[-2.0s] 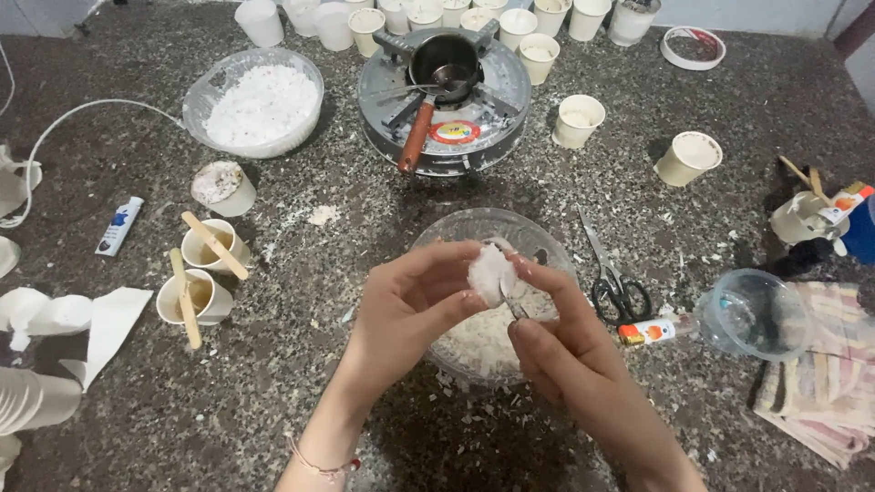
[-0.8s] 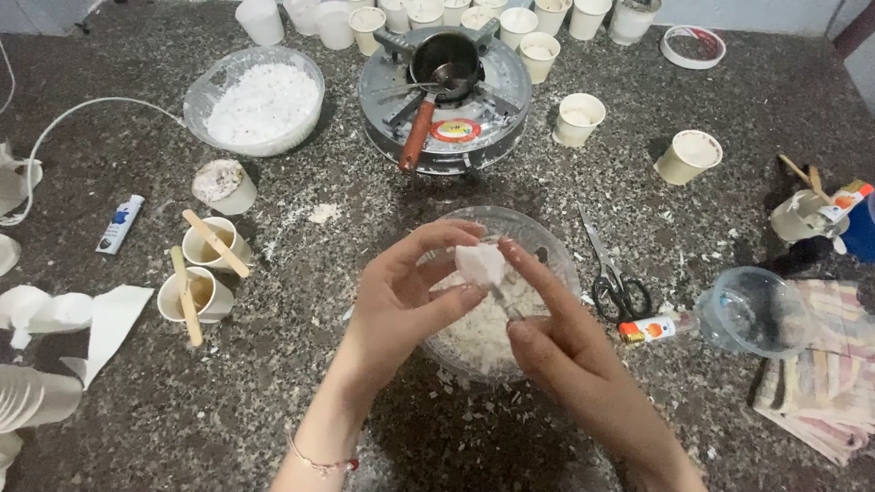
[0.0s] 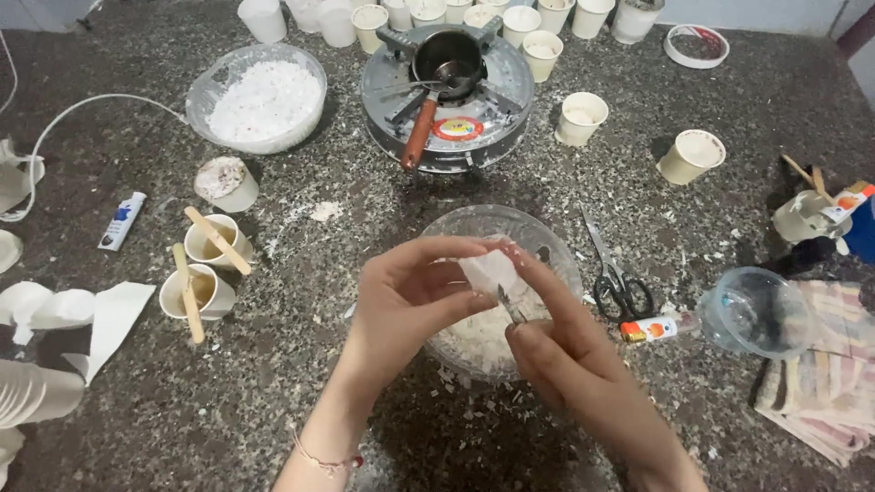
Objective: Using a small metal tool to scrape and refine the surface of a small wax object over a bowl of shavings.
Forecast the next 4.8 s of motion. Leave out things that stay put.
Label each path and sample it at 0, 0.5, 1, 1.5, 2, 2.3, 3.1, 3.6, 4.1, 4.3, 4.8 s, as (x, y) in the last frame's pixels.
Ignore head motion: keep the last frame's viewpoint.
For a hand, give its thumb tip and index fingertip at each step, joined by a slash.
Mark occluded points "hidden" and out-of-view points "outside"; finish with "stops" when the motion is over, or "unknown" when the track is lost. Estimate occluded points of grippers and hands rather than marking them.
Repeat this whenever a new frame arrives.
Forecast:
small white wax piece: (487, 272) (490, 280) (492, 285) (488, 281) (488, 285) (491, 282) (485, 278) (494, 282) (492, 254) (487, 264) (493, 284)
small metal blade tool: (511, 307) (521, 294) (527, 295) (510, 321) (516, 305) (524, 292) (512, 310) (533, 300) (533, 287) (514, 294) (513, 306)
left hand: (491, 302)/(487, 257) (490, 307)/(488, 263) (493, 311)/(489, 268) (488, 308)/(481, 266) (490, 313)/(486, 271) (493, 309)/(491, 265) (486, 303)/(483, 264) (491, 305)/(489, 265) (486, 280)/(484, 241) (487, 288)/(486, 248) (490, 305)/(491, 267)
right hand: (521, 325)/(505, 249) (526, 319)/(504, 256) (530, 319)/(508, 261) (523, 342)/(506, 256) (525, 325)/(503, 264) (527, 310)/(499, 254) (517, 328)/(501, 255) (528, 311)/(505, 252) (529, 306)/(518, 238) (519, 315)/(503, 240) (522, 324)/(504, 270)

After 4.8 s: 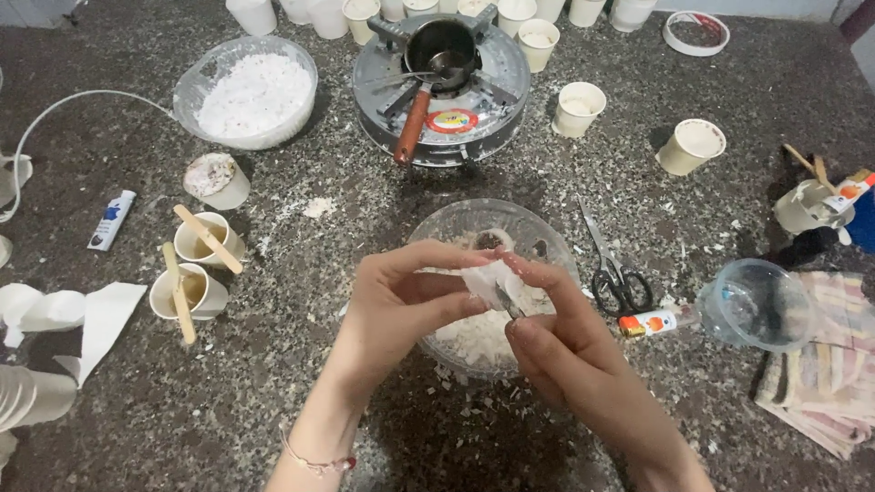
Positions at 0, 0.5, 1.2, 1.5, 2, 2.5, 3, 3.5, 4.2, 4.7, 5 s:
small white wax piece: (489, 283) (490, 284) (473, 263) (472, 264) (488, 266) (494, 275) (489, 261) (491, 266) (490, 255) (489, 266) (492, 269)
small metal blade tool: (510, 305) (515, 295) (527, 282) (505, 302) (508, 303) (520, 282) (532, 281) (506, 304) (523, 285) (510, 298) (514, 289)
left hand: (486, 304)/(488, 265) (488, 305)/(487, 268) (477, 287)/(478, 241) (485, 298)/(477, 240) (487, 299)/(485, 239) (486, 296)/(493, 247) (485, 286)/(491, 231) (487, 294)/(485, 241) (488, 287)/(481, 232) (492, 298)/(483, 244) (494, 301)/(487, 245)
right hand: (519, 323)/(501, 268) (522, 317)/(499, 278) (531, 298)/(502, 243) (511, 324)/(495, 245) (515, 318)/(498, 249) (525, 306)/(513, 287) (534, 297)/(517, 233) (510, 322)/(500, 238) (526, 300)/(507, 229) (516, 314)/(498, 243) (519, 306)/(497, 256)

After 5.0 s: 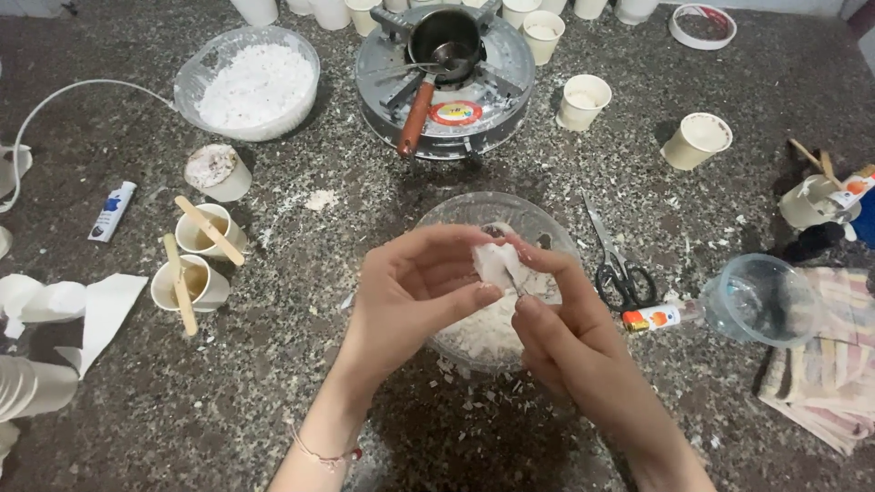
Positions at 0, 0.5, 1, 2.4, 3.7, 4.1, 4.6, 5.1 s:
small white wax piece: (496, 264) (499, 270) (500, 259) (495, 268) (493, 280) (499, 289) (492, 263) (487, 250)
small metal blade tool: (518, 284) (524, 284) (539, 276) (513, 292) (519, 296) (523, 291) (536, 272) (510, 295)
left hand: (498, 296)/(491, 239) (499, 295)/(497, 247) (501, 290)/(494, 239) (497, 295)/(492, 251) (490, 297)/(490, 261) (491, 299)/(499, 264) (490, 281)/(493, 242) (487, 279)/(488, 229)
right hand: (523, 302)/(501, 251) (530, 298)/(518, 279) (544, 293)/(529, 273) (516, 314)/(504, 247) (525, 313)/(501, 252) (531, 307)/(509, 277) (538, 289)/(515, 257) (518, 312)/(504, 228)

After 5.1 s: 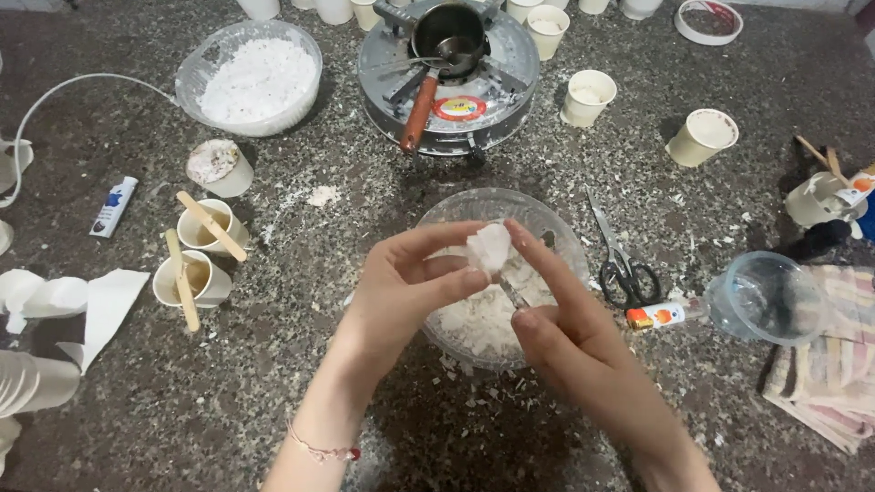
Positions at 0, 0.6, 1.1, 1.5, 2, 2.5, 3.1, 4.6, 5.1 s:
small white wax piece: (489, 249) (503, 275) (497, 271) (503, 277) (498, 265) (504, 279) (500, 267) (503, 283) (488, 251)
small metal blade tool: (513, 294) (533, 280) (520, 298) (533, 284) (518, 313) (533, 286) (517, 314) (531, 292) (524, 296)
left hand: (489, 278)/(490, 228) (501, 305)/(505, 251) (495, 305)/(494, 255) (499, 307)/(502, 259) (493, 298)/(491, 252) (504, 310)/(506, 260) (493, 298)/(490, 251) (499, 312)/(502, 264) (494, 283)/(491, 224)
right hand: (520, 312)/(507, 227) (535, 299)/(513, 259) (527, 316)/(505, 256) (535, 302)/(510, 262) (520, 327)/(503, 236) (534, 302)/(512, 262) (515, 333)/(504, 237) (534, 307)/(515, 268) (530, 307)/(509, 240)

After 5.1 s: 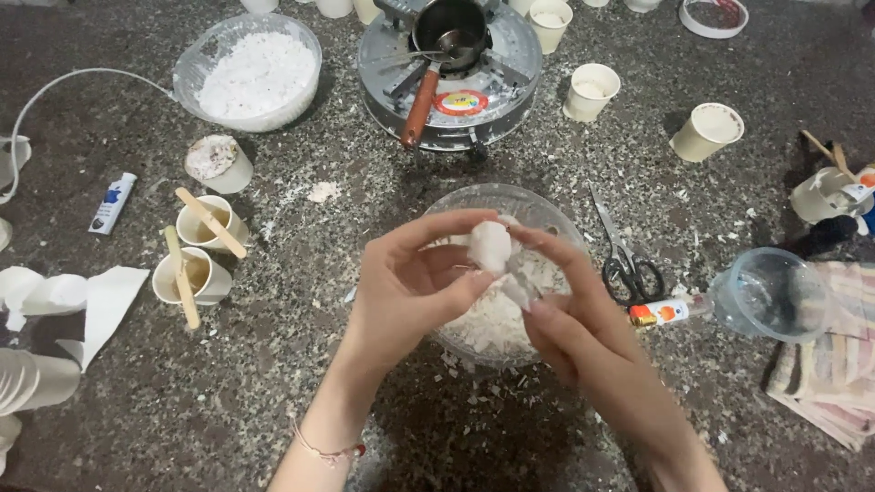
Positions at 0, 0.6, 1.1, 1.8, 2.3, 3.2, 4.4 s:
small white wax piece: (489, 246) (494, 249) (496, 257) (500, 257) (506, 267) (501, 261) (505, 268)
small metal blade tool: (526, 291) (512, 290) (527, 282) (520, 299) (536, 273) (521, 295) (529, 291)
left hand: (495, 278)/(493, 219) (496, 279)/(495, 227) (501, 286)/(497, 231) (501, 290)/(492, 227) (507, 300)/(498, 234) stops

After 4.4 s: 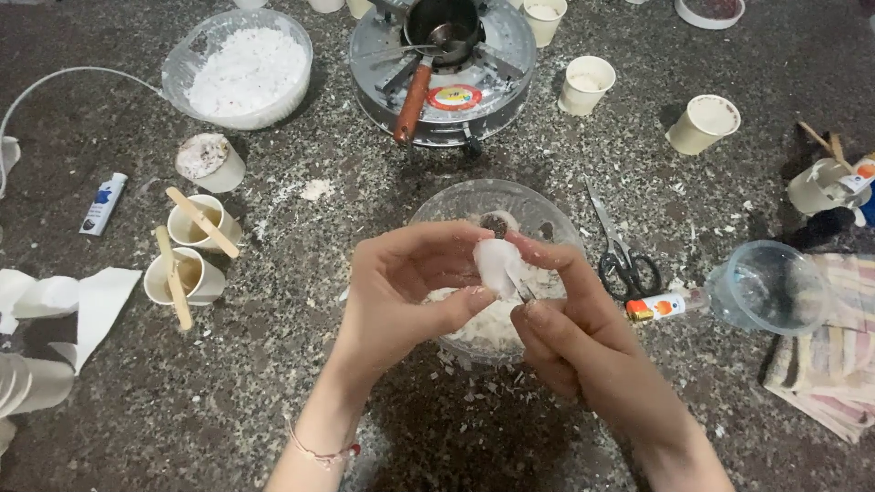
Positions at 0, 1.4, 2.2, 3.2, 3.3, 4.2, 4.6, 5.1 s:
small white wax piece: (498, 267) (503, 278) (498, 249) (467, 239) (467, 230) (501, 268) (502, 266) (504, 259)
small metal blade tool: (522, 290) (526, 297) (538, 260) (537, 273) (537, 273) (519, 295) (528, 280) (545, 274)
left hand: (494, 297)/(489, 236) (496, 307)/(497, 245) (493, 283)/(484, 224) (460, 232)/(471, 206) (474, 248)/(471, 198) (502, 309)/(492, 243) (505, 301)/(496, 242) (509, 290)/(503, 227)
right hand: (530, 304)/(503, 248) (533, 310)/(505, 262) (545, 272)/(526, 227) (541, 292)/(516, 220) (540, 290)/(514, 219) (534, 315)/(505, 245) (534, 298)/(505, 239) (552, 285)/(514, 231)

